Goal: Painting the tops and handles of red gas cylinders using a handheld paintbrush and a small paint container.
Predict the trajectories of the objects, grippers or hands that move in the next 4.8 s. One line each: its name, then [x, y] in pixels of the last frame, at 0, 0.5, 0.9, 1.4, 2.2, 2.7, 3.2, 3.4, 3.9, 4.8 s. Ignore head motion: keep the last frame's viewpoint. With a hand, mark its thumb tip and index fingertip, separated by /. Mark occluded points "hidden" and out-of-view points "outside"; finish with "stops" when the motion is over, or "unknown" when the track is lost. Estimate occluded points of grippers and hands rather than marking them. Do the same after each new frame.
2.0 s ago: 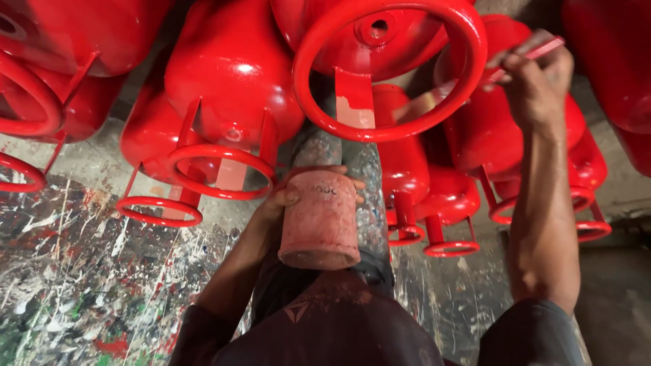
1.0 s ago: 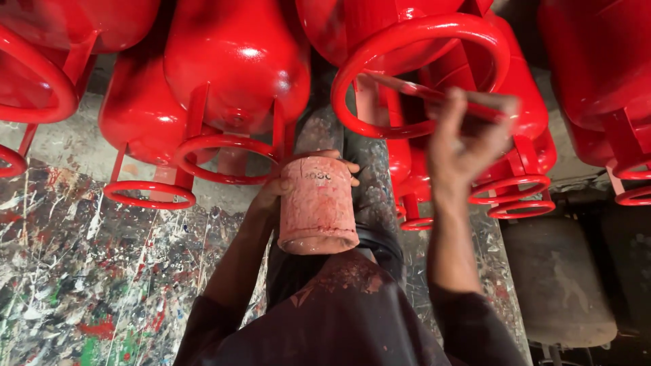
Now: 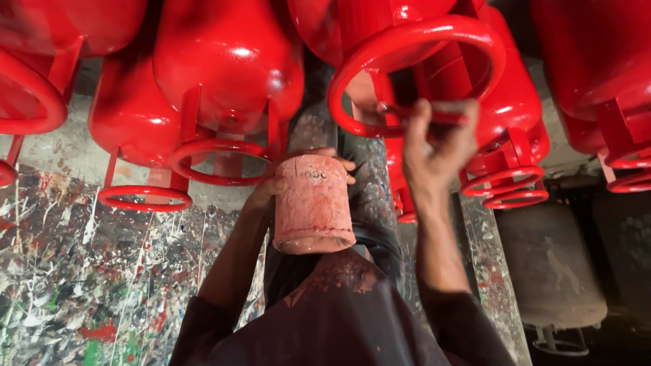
pink paint-covered container: [313, 203] [311, 204] [313, 203] [301, 206] [316, 226] [315, 227] [319, 220] [319, 214] [331, 213] [337, 208]
red-handled paintbrush: [412, 111] [416, 93] [416, 112] [452, 147] [389, 83] [391, 78] [430, 80] [500, 132] [418, 109] [435, 77]
left hand: [282, 183]/[332, 150] [282, 186]/[331, 151] [281, 184]/[332, 149] [275, 186]/[306, 157] [285, 205]/[329, 177] [286, 209]/[330, 180] [291, 202]/[334, 175] [293, 198]/[337, 170] [306, 193]/[354, 166] [311, 191]/[358, 163]
right hand: [425, 102]/[437, 110] [435, 82]/[447, 88] [430, 92]/[447, 98] [484, 148]/[492, 156] [426, 62]/[425, 64] [419, 53]/[423, 48] [459, 61]/[463, 55] [532, 133]/[546, 126] [430, 116]/[442, 108] [446, 76]/[460, 69]

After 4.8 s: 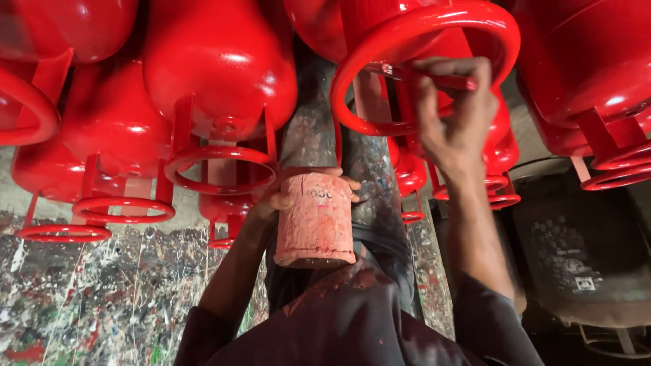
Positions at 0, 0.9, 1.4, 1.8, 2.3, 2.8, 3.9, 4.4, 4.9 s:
pink paint-covered container: [315, 219] [312, 216] [308, 217] [310, 231] [328, 295] [338, 304] [356, 297] [343, 245] [341, 170]
red-handled paintbrush: [417, 75] [416, 101] [379, 98] [423, 220] outside outside outside [494, 286] [451, 13]
left hand: [285, 202]/[339, 169] [282, 200]/[336, 166] [278, 199]/[331, 164] [280, 229]/[331, 185] [287, 293]/[335, 248] [299, 311]/[340, 261] [322, 304]/[363, 252] [314, 235]/[361, 192] [314, 148]/[355, 120]
right hand: [428, 74]/[443, 67] [430, 97]/[443, 89] [383, 100]/[395, 90] [445, 231]/[465, 224] outside outside outside [536, 315]/[543, 304] [506, 3]/[502, 2]

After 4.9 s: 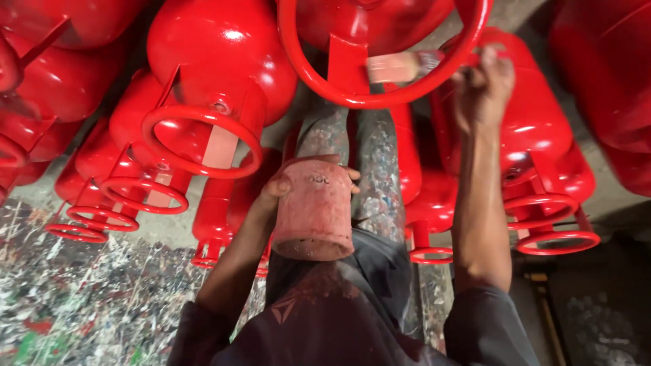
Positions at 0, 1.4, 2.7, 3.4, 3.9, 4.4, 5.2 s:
pink paint-covered container: [314, 209] [322, 172] [320, 158] [322, 166] [317, 186] [325, 203] [331, 197]
red-handled paintbrush: [439, 62] [548, 150] [448, 24] [449, 62] [511, 161] [411, 50] [424, 59]
left hand: [283, 187]/[335, 161] [293, 144]/[344, 126] [290, 131]/[347, 108] [287, 142]/[349, 116] [282, 161]/[337, 130] [289, 179]/[339, 149] [298, 173]/[345, 145]
right hand: [493, 53]/[490, 52] [599, 134]/[613, 140] [461, 25]/[473, 16] [471, 59]/[478, 44] [559, 168]/[574, 170] [454, 36]/[457, 39] [456, 22]/[458, 30]

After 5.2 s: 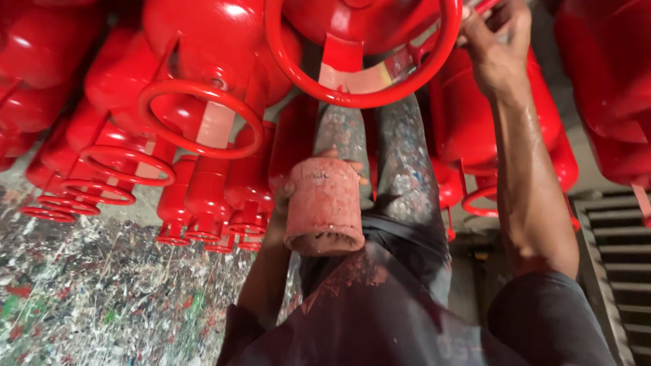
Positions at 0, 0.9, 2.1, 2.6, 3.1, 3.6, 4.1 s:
pink paint-covered container: [323, 206] [330, 201] [335, 200] [332, 204] stops
red-handled paintbrush: [425, 51] [496, 69] [436, 77] [440, 82] [438, 109] [534, 173] [410, 87]
left hand: [287, 183]/[338, 149] [296, 178]/[348, 150] [305, 185]/[361, 151] [299, 185]/[354, 150] [301, 185]/[353, 152] [297, 181]/[351, 148] [295, 184]/[353, 151]
right hand: [461, 8]/[464, 17] [536, 44]/[544, 38] [444, 77]/[455, 71] [462, 83]/[470, 77] [447, 107]/[455, 97] [591, 178]/[601, 172] [428, 97]/[434, 98]

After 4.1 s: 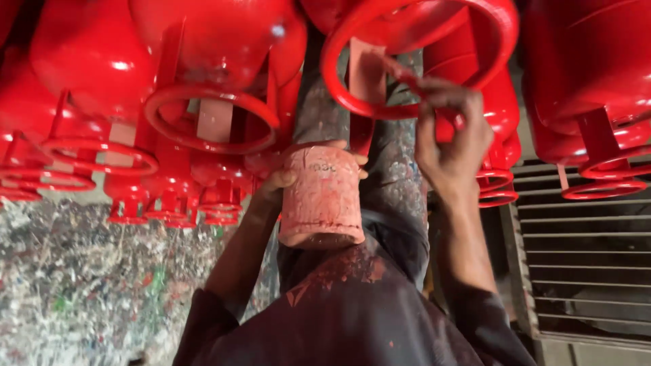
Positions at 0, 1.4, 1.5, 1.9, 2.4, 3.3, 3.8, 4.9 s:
pink paint-covered container: [320, 196] [331, 188] [328, 188] [330, 188] [321, 205] [386, 358] outside outside
red-handled paintbrush: [412, 83] [421, 60] [431, 59] [433, 51] [428, 56] outside outside outside
left hand: [289, 178]/[343, 142] [305, 168]/[353, 139] [301, 169]/[349, 139] [303, 168]/[353, 139] [289, 188]/[341, 153] outside/[404, 313] outside outside/[320, 347]
right hand: [428, 96]/[436, 98] [469, 39]/[460, 42] [469, 39]/[472, 32] [472, 26]/[478, 18] [463, 38]/[468, 39] outside outside outside

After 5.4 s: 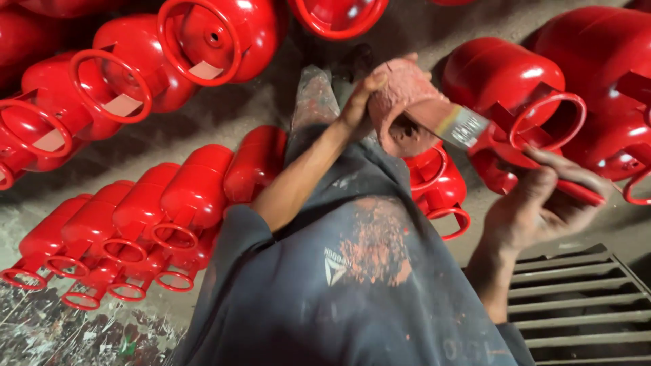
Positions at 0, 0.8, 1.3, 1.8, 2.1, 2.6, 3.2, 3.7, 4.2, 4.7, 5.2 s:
pink paint-covered container: [408, 106] [364, 3] [352, 10] [358, 1] outside outside outside outside outside [336, 9] [340, 26]
red-handled paintbrush: [500, 147] outside outside outside [498, 28] outside outside outside outside [449, 25] outside
left hand: [377, 76]/[411, 57] outside outside outside outside outside outside outside outside outside [319, 0]/[351, 11]
right hand: [549, 171]/[569, 170] outside outside outside [521, 13]/[529, 13] outside outside outside outside [476, 20]/[473, 24] outside

